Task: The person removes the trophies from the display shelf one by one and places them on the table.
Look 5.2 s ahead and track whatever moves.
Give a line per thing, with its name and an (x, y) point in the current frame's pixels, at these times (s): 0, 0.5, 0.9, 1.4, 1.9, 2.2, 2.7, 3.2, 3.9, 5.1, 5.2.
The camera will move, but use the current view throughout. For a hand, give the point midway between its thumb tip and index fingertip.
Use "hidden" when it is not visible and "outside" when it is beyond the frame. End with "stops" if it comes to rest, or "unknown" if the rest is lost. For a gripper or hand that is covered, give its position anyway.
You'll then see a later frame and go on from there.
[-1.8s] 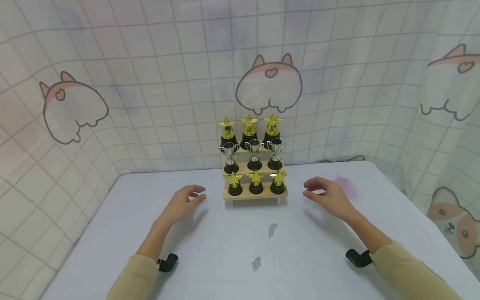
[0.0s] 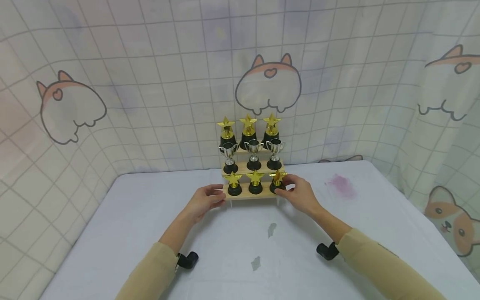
small gold star trophy: (277, 182) (278, 183) (281, 184) (281, 187) (282, 188) (281, 189) (281, 190) (278, 192) (262, 204) (235, 216) (234, 216)
right hand: (275, 185) (276, 185) (278, 187) (277, 189) (279, 189) (278, 190) (278, 191) (275, 193) (260, 204) (234, 216) (234, 216)

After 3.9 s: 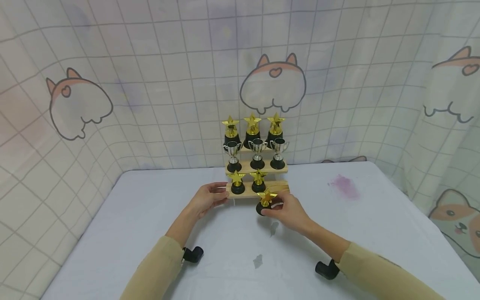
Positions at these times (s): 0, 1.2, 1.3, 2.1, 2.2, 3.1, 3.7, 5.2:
small gold star trophy: (265, 203) (238, 214) stops
right hand: (263, 203) (237, 214) (236, 214) (241, 212) (244, 211) (262, 183) stops

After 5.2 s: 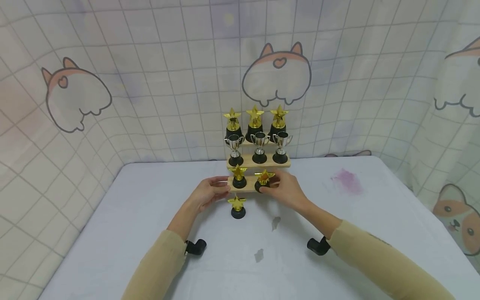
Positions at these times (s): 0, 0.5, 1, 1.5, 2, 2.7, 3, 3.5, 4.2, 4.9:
small gold star trophy: (263, 181) (263, 189) (260, 201) (259, 205) stops
right hand: (261, 180) (261, 190) (259, 201) (258, 205) (258, 206) (262, 206) (270, 202) (270, 185) (250, 176) (242, 176)

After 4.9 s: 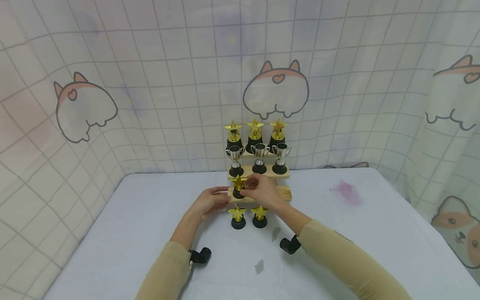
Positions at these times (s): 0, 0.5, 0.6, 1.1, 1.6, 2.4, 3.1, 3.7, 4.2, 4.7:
small gold star trophy: (239, 187) (238, 187) (239, 187) (240, 188) (245, 187) (260, 188) (275, 193) (282, 205) (283, 209) (281, 216)
right hand: (242, 185) (240, 187) (239, 187) (239, 189) (244, 189) (258, 186) (273, 191) (279, 203) (279, 209) (278, 213)

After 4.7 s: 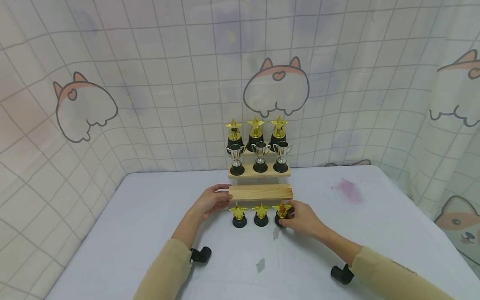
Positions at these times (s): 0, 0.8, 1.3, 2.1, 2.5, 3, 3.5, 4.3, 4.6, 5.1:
silver cup trophy: (281, 157) (281, 157) (281, 157) (281, 157) (281, 157) (281, 157) (283, 158) (287, 162) (286, 166) (281, 175)
right hand: (280, 211) (280, 211) (291, 205) (287, 168) (282, 161) (278, 159) (280, 160) (284, 166) (282, 171) (278, 178)

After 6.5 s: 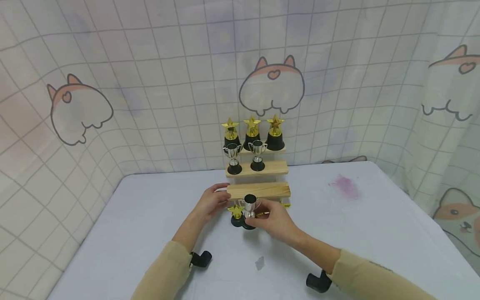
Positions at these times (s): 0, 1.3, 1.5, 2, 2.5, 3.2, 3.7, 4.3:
silver cup trophy: (250, 212) (236, 228) stops
right hand: (247, 214) (235, 228) (236, 228) (236, 227) (242, 227) (258, 203) (264, 172) (260, 160)

